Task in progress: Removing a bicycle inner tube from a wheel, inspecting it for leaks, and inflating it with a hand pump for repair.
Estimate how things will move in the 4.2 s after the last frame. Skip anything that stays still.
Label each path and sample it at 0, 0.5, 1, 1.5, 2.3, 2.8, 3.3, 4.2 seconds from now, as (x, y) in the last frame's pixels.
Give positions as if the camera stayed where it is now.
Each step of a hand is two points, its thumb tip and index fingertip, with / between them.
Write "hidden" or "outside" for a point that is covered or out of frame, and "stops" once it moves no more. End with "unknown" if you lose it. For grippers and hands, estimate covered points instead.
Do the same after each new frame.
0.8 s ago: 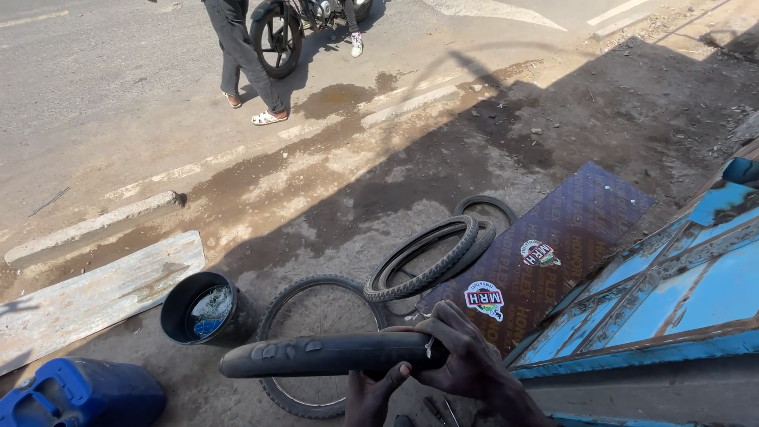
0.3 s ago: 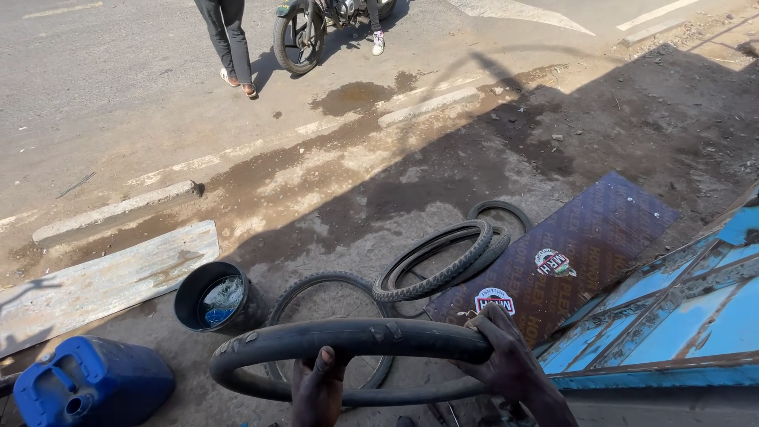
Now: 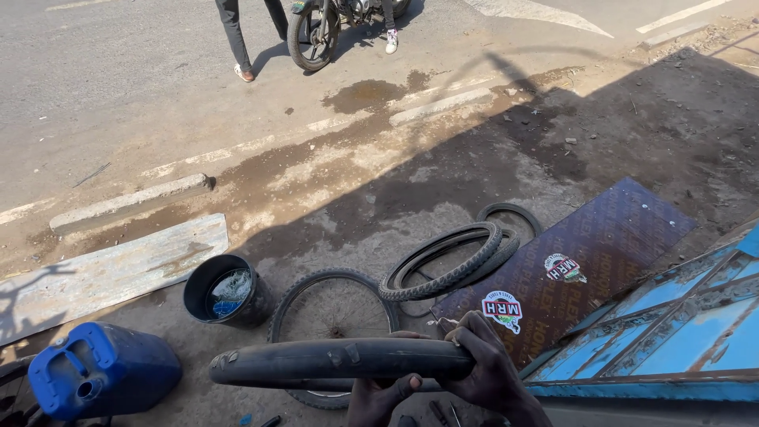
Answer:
inflated black inner tube: (342, 361) (340, 367) (318, 383) (312, 382) (309, 400) (293, 389) outside (270, 415)
left hand: (419, 376)/(418, 340) (415, 377)/(413, 344) (393, 391)/(393, 357) (371, 390)/(365, 359) (359, 404)/(357, 369) (293, 403)/(299, 376) outside/(344, 381) (278, 426)/(277, 407)
right hand: (429, 366)/(448, 347) (416, 368)/(430, 348) (400, 382)/(413, 358) (401, 396)/(409, 361) (411, 364)/(405, 362) (407, 389)/(401, 368) outside/(347, 386) (369, 397)/(369, 363)

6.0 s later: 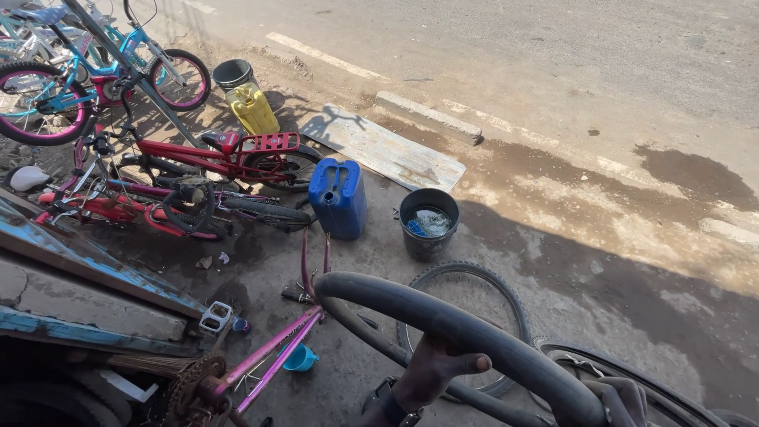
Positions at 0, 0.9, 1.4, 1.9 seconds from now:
inflated black inner tube: (463, 331) (434, 322) (453, 337) (449, 360)
left hand: (492, 361)/(495, 331) (503, 380)/(508, 346) (435, 340)/(450, 317) (503, 415)/(513, 388)

